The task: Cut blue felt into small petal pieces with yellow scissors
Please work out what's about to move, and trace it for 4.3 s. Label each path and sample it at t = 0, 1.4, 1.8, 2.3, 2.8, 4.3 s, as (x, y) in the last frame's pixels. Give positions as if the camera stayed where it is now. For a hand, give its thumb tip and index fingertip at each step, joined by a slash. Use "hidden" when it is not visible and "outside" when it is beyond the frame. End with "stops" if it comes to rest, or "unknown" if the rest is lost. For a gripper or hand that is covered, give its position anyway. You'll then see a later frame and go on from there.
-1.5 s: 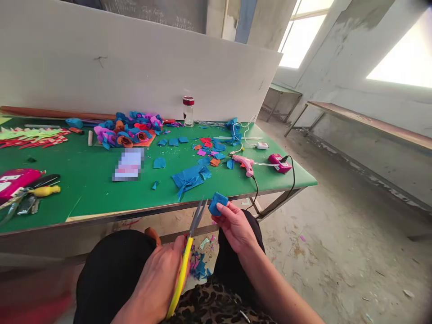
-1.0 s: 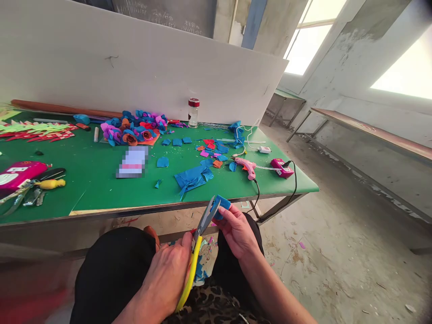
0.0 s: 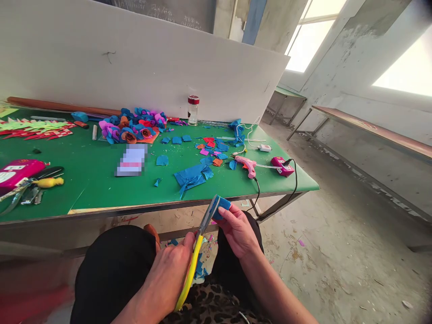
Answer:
scissors with yellow and red handles: (198, 241) (199, 245) (176, 225) (188, 232) (176, 222) (190, 250)
small folded blue felt piece: (221, 207) (220, 210) (209, 229) (197, 248) (197, 230) (215, 221)
left hand: (188, 258)/(195, 248) (194, 256)/(196, 257) (193, 239)/(189, 230) (193, 247)/(192, 236) (195, 231)/(188, 222) (179, 265)/(187, 256)
right hand: (219, 208)/(217, 205) (219, 211)/(217, 208) (208, 232)/(211, 232) (198, 252)/(199, 254) (196, 231)/(199, 232) (216, 218)/(219, 220)

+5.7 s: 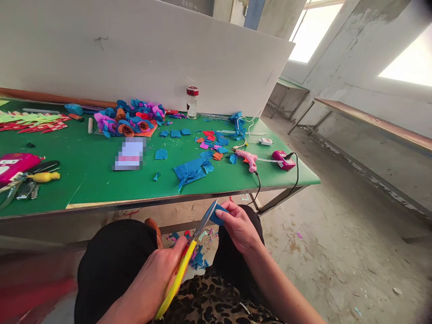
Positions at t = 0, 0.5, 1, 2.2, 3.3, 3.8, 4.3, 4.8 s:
scissors with yellow and red handles: (191, 245) (144, 237) (75, 198) (81, 182) (73, 174) stops
small folded blue felt piece: (218, 213) (220, 216) (208, 201) (174, 156) (203, 155) stops
left hand: (190, 256)/(191, 254) (159, 243)/(163, 237) (63, 201)/(52, 190) (122, 153)/(112, 155) (185, 117)/(183, 113) (182, 132)/(181, 129) unknown
right hand: (218, 211)/(221, 213) (228, 216)/(223, 216) (208, 196)/(208, 198) (184, 146)/(187, 151) (183, 162)/(178, 158) (183, 163)/(178, 159) stops

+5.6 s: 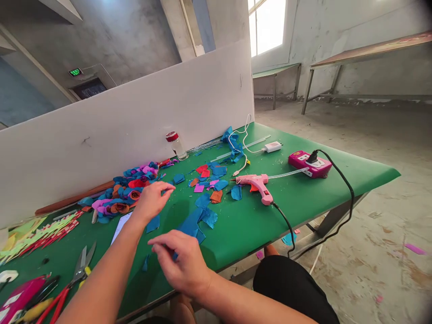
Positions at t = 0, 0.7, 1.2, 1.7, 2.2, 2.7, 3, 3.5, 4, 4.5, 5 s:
large ragged blue felt sheet: (191, 225) (170, 227) (161, 236) (156, 247) (156, 237) (149, 232) (148, 232) (162, 228) (158, 240) (168, 243) (166, 235)
blue felt strip: hidden (193, 226) (183, 231) (182, 251) (203, 224) (215, 214) (215, 214) (210, 202) (186, 233) (198, 227) (216, 225)
left hand: (171, 189)/(175, 188) (167, 229)/(164, 232) (164, 245)/(166, 231) (154, 249)/(160, 227) (151, 240)/(156, 222) (145, 240)/(148, 222) (143, 240)/(146, 224) (155, 233)/(153, 221) (177, 259)/(182, 242) (163, 241)/(165, 258) (185, 251)/(188, 247)
right hand: (156, 247)/(145, 247) (197, 197)/(193, 199) (163, 239)/(171, 229) (159, 241)/(171, 241) (191, 199)/(186, 205) (221, 177)/(225, 168) (217, 184)/(219, 189) (209, 213)/(210, 213) (183, 222)/(192, 217) (195, 213)/(205, 208) (214, 206)/(208, 196)

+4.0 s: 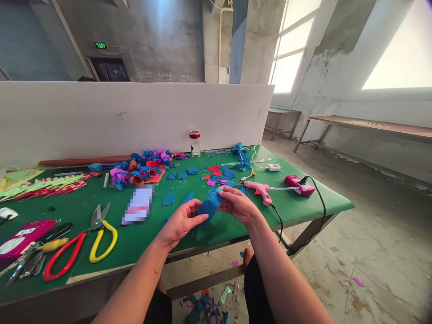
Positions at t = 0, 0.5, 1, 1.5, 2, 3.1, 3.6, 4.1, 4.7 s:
blue felt strip: (210, 205) (212, 208) (222, 214) (219, 221) (218, 217) stops
left hand: (210, 215)/(208, 209) (194, 205)/(190, 220) (202, 221)/(204, 219) (219, 239)/(224, 234) (177, 179)/(175, 180) (182, 175)/(180, 172) (182, 176)/(180, 173) (170, 173)/(169, 170) (185, 175)/(183, 172)
right hand: (219, 192)/(219, 193) (221, 192)/(224, 192) (229, 194)/(226, 185) (220, 202)/(222, 214) (222, 193)/(220, 200) (253, 171)/(246, 176) stops

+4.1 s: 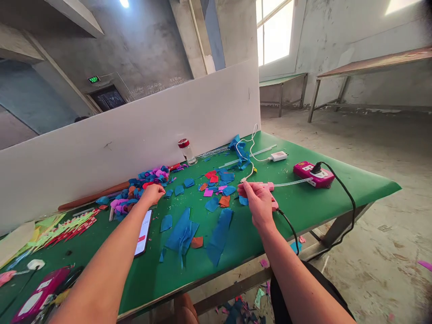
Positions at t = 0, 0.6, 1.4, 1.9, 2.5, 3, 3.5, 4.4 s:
small folded blue felt piece: (211, 205) (211, 205) (211, 205) (211, 205) (211, 205) (215, 212) (197, 206) hidden
left hand: (167, 192)/(165, 189) (183, 189)/(181, 186) (171, 192)/(169, 189) (182, 188)/(180, 186) (212, 201)/(215, 195) (217, 207)/(213, 206) (205, 197)/(207, 195) (227, 188)/(222, 190)
right hand: (244, 181)/(239, 187) (245, 180)/(241, 186) (242, 182)/(237, 189) (247, 179)/(242, 187) (248, 179)/(242, 185) (255, 178)/(248, 186) stops

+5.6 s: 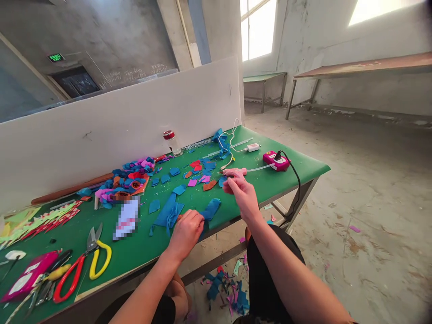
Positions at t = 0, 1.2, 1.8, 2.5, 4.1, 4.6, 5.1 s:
scissors with yellow and red handles: (87, 256) (87, 256) (87, 256) (87, 256) (92, 257) (121, 286) outside
blue felt strip: (210, 212) (208, 275) (212, 276) (206, 289) (210, 279) (216, 280) (213, 281)
left hand: (202, 221)/(205, 225) (196, 281)/(194, 282) (210, 283)/(209, 289) (210, 288)/(209, 286) (102, 261)/(92, 265) unknown
right hand: (228, 181)/(224, 189) (214, 266)/(215, 276) (205, 284)/(205, 275) (199, 299)/(202, 277) (207, 282)/(209, 286) (211, 273)/(212, 274) (208, 278)/(209, 277)

